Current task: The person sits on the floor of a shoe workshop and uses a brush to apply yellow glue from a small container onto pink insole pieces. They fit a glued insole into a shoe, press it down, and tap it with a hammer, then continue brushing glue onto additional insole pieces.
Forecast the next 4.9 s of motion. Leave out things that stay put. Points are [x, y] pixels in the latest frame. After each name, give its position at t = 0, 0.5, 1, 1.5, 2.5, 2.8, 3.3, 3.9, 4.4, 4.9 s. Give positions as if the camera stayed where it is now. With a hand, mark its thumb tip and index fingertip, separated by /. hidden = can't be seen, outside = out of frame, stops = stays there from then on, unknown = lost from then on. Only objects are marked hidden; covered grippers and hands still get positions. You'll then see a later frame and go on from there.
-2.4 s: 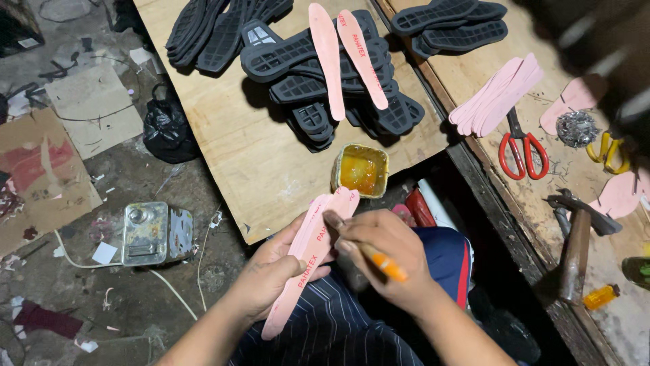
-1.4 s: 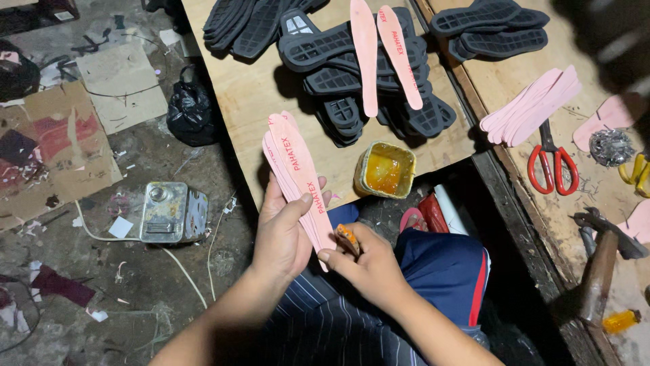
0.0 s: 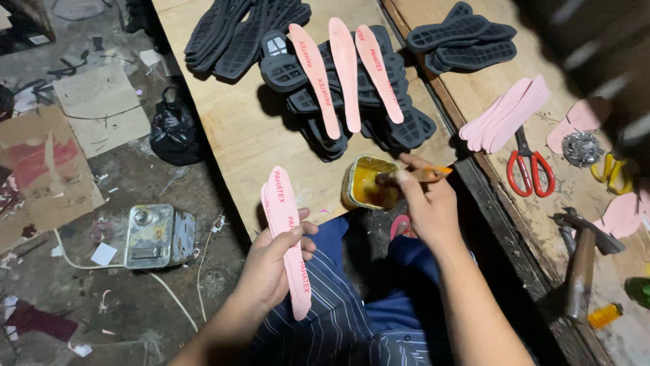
orange-handled glue brush: [414, 176] [387, 181] [404, 211] [440, 202] [392, 224] [375, 176] [415, 206] [430, 227] [429, 221] [375, 175]
stack of pink insoles: [287, 242] [318, 247] [326, 265] [320, 268] [310, 265] [304, 250] [306, 245] [328, 259] [325, 260] [305, 241]
pink insole with red lettering: [290, 242] [321, 247] [328, 266] [322, 268] [312, 265] [307, 250] [309, 245] [329, 259] [326, 260] [307, 241]
left hand: [297, 231]/[306, 213] [316, 219]/[328, 202] [333, 251]/[353, 234] [327, 265]/[334, 219] [315, 258]/[333, 220] [303, 252]/[316, 217] [305, 263]/[312, 206] [320, 281]/[340, 223] [318, 281]/[335, 222] [301, 249]/[304, 211]
right hand: [402, 175]/[403, 161] [380, 184]/[381, 175] [391, 213]/[394, 197] [429, 203]/[427, 189] [378, 227]/[380, 217] [366, 183]/[371, 172] [402, 208]/[400, 198] [401, 221]/[403, 208] [403, 215]/[406, 202] [365, 186]/[371, 174]

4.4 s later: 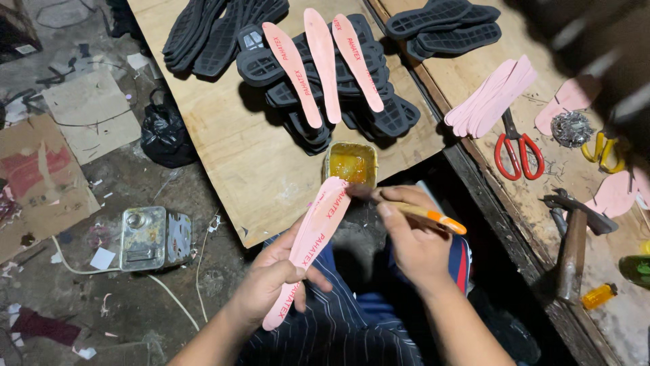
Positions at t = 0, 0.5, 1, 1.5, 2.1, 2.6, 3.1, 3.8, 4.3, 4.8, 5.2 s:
orange-handled glue brush: [408, 208] [358, 165] [363, 218] [341, 264] [335, 277] [351, 242] [326, 313] [319, 250] [312, 206] [317, 194] [369, 168]
stack of pink insoles: [307, 252] [287, 235] [304, 230] [300, 218] [289, 204] [303, 226] [264, 201] [259, 204] [240, 219] [242, 223] [278, 235]
pink insole with red lettering: [308, 252] [288, 235] [305, 230] [300, 219] [289, 205] [303, 228] [264, 203] [261, 204] [270, 181] [269, 145] [269, 145]
plain pink insole: hidden hidden hidden hidden hidden hidden hidden hidden [242, 218] [244, 223] [280, 235]
left hand: [299, 274]/[317, 215] [282, 243]/[286, 205] [298, 254]/[308, 202] [284, 231]/[301, 189] [283, 220]/[295, 184] [294, 238]/[306, 203] [263, 219]/[268, 176] [270, 222]/[264, 184] [244, 211]/[240, 193] [248, 221]/[253, 205] [277, 232]/[293, 217]
right hand: [383, 204]/[386, 191] [348, 177]/[354, 165] [352, 226]/[353, 210] [329, 278]/[326, 266] [321, 289]/[319, 275] [335, 249]/[336, 238] [306, 311]/[303, 303] [306, 266]/[306, 260] [298, 225]/[297, 229] [307, 203]/[302, 193] [363, 172]/[367, 160]

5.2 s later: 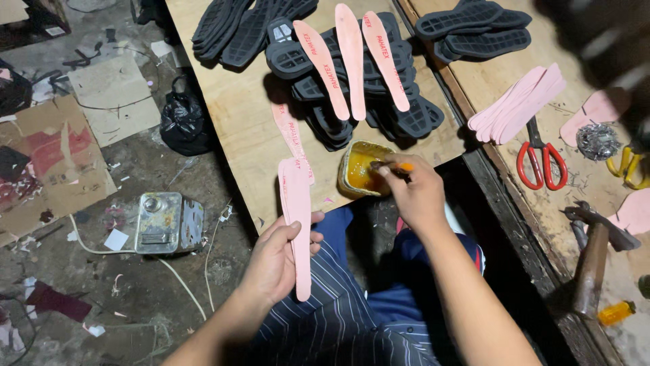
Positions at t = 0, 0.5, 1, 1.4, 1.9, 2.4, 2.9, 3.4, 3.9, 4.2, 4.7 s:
orange-handled glue brush: [391, 167] [412, 171] [376, 257] [407, 234] [377, 170] [399, 191] [380, 227] [353, 301] [373, 252] [407, 223] [371, 265]
stack of pink insoles: [297, 228] [298, 234] [320, 250] [316, 253] [298, 234] [305, 229] [323, 229] [300, 206] [322, 218] [322, 236] [309, 231]
plain pink insole: [299, 228] [300, 234] [322, 250] [318, 253] [301, 234] [307, 229] [326, 229] [302, 206] [324, 218] [324, 236] [311, 231]
left hand: [296, 225]/[311, 211] [304, 234]/[313, 208] [326, 260]/[342, 219] [317, 265]/[338, 221] [292, 244]/[308, 203] [302, 246]/[310, 192] [319, 246]/[331, 189] [299, 214]/[297, 164] [313, 232]/[325, 184] [316, 247]/[332, 205] [302, 238]/[313, 200]
right hand: [384, 171]/[390, 159] [400, 177]/[403, 164] [362, 251]/[363, 234] [384, 227]/[387, 213] [366, 179]/[371, 169] [385, 201]/[385, 192] [362, 237]/[361, 225] [339, 317]/[336, 299] [350, 254]/[354, 243] [381, 222]/[384, 208] [357, 274]/[354, 263]

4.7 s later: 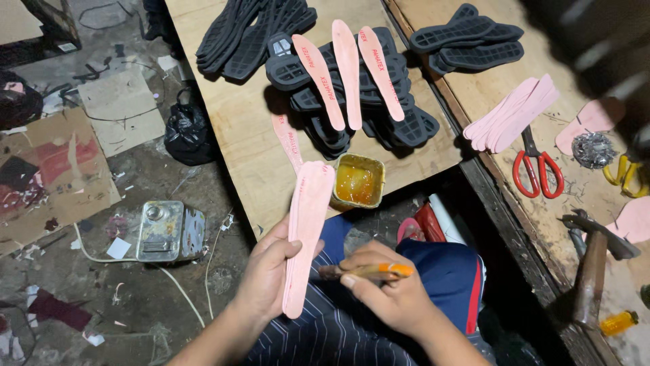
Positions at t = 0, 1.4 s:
orange-handled glue brush: [366, 271] [334, 225]
stack of pink insoles: [306, 238] [251, 215]
plain pink insole: [308, 238] [279, 194]
left hand: [299, 245]/[310, 207] [254, 211]/[249, 190]
right hand: [352, 280]/[349, 269] [316, 239]/[311, 235]

